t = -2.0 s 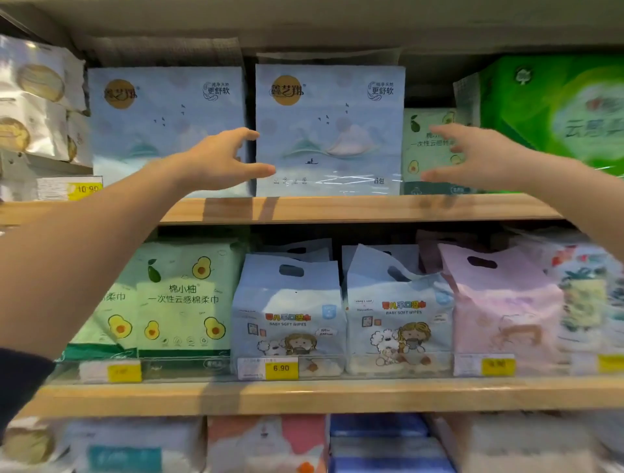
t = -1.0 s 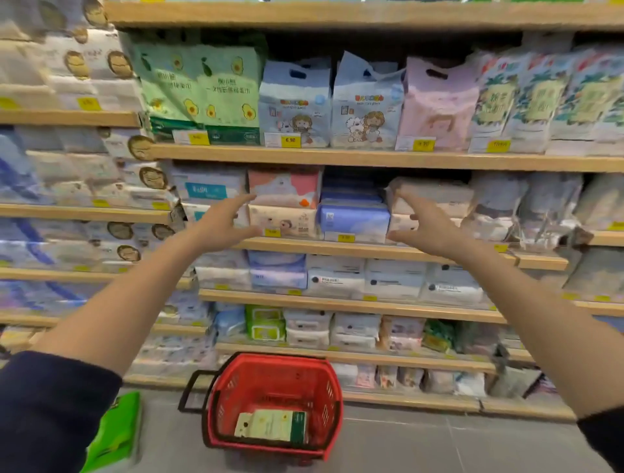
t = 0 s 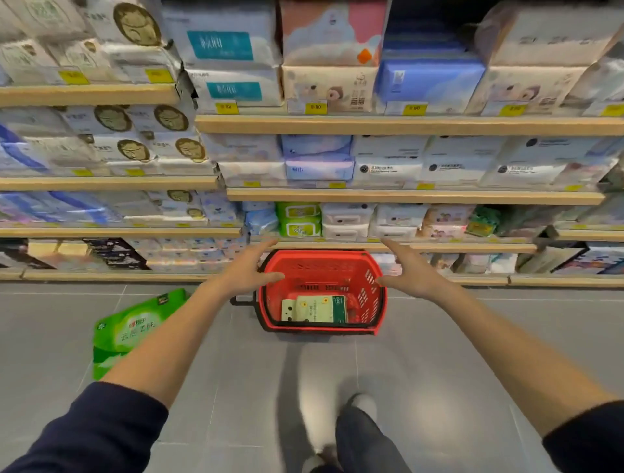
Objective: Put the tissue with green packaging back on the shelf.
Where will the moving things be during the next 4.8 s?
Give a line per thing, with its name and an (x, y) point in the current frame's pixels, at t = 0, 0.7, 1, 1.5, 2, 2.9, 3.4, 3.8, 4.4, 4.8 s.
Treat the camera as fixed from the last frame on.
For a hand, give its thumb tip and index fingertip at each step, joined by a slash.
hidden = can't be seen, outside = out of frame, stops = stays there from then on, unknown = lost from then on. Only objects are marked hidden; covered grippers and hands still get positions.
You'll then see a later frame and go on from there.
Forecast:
light green avocado-print tissue pack: (315, 309) (315, 309) (315, 309) (315, 309) (311, 310) (319, 290) (317, 249) (336, 185) outside hidden
left hand: (286, 275)/(280, 239) (310, 292)/(295, 283) (327, 295)/(310, 296) (329, 311)/(313, 321) (331, 310)/(305, 319) (332, 293)/(305, 292) (332, 262)/(298, 242) (342, 218)/(314, 168) outside unknown
right hand: (374, 281)/(380, 237) (336, 284)/(326, 264) (330, 295)/(319, 279) (328, 306)/(315, 293) (325, 307)/(315, 297) (333, 287)/(321, 273) (336, 259)/(331, 232) (357, 216)/(366, 170) outside unknown

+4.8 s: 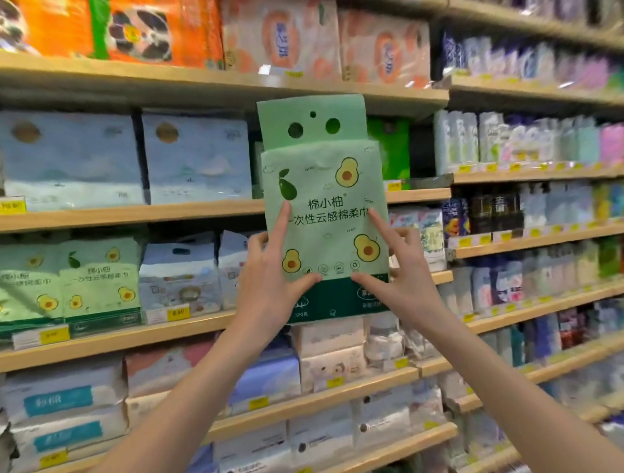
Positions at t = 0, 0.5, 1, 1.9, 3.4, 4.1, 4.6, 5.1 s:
light green avocado-print tissue pack: (325, 210) (325, 150) (301, 113) (289, 151) (281, 159) stops
left hand: (323, 271)/(288, 195) (314, 199)/(296, 139) (293, 149)/(278, 99) (284, 178)/(271, 134) (278, 181)/(263, 142) (276, 170)/(262, 140) (268, 165)/(256, 143) (233, 195)/(224, 174)
right hand: (352, 271)/(369, 204) (335, 203)/(354, 146) (311, 151)/(326, 103) (297, 179)/(306, 137) (294, 183)/(297, 144) (294, 182)/(297, 145) (292, 175)/(296, 143) (286, 199)/(288, 175)

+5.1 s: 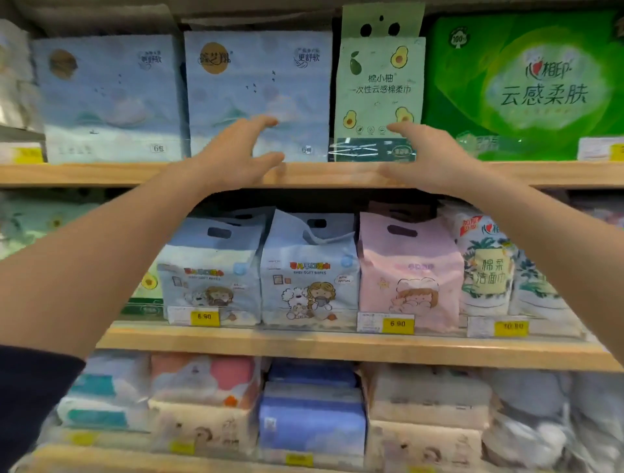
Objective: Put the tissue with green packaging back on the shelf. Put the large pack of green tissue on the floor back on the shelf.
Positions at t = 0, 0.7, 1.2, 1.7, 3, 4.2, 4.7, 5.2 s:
left hand: (282, 152)/(275, 115) outside unknown
right hand: (378, 165)/(388, 120) outside/(199, 392) unknown

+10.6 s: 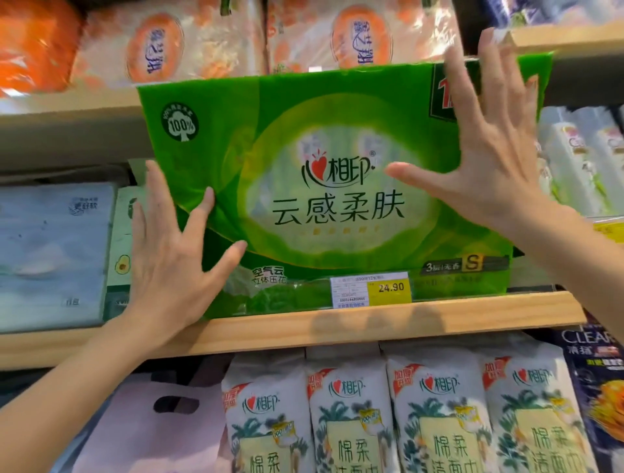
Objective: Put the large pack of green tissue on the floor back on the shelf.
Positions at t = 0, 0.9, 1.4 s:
left hand: (243, 241)/(209, 191) (305, 152)/(271, 74) (305, 160)/(279, 96)
right hand: (387, 164)/(451, 53) (367, 151)/(418, 63) (363, 164)/(397, 87)

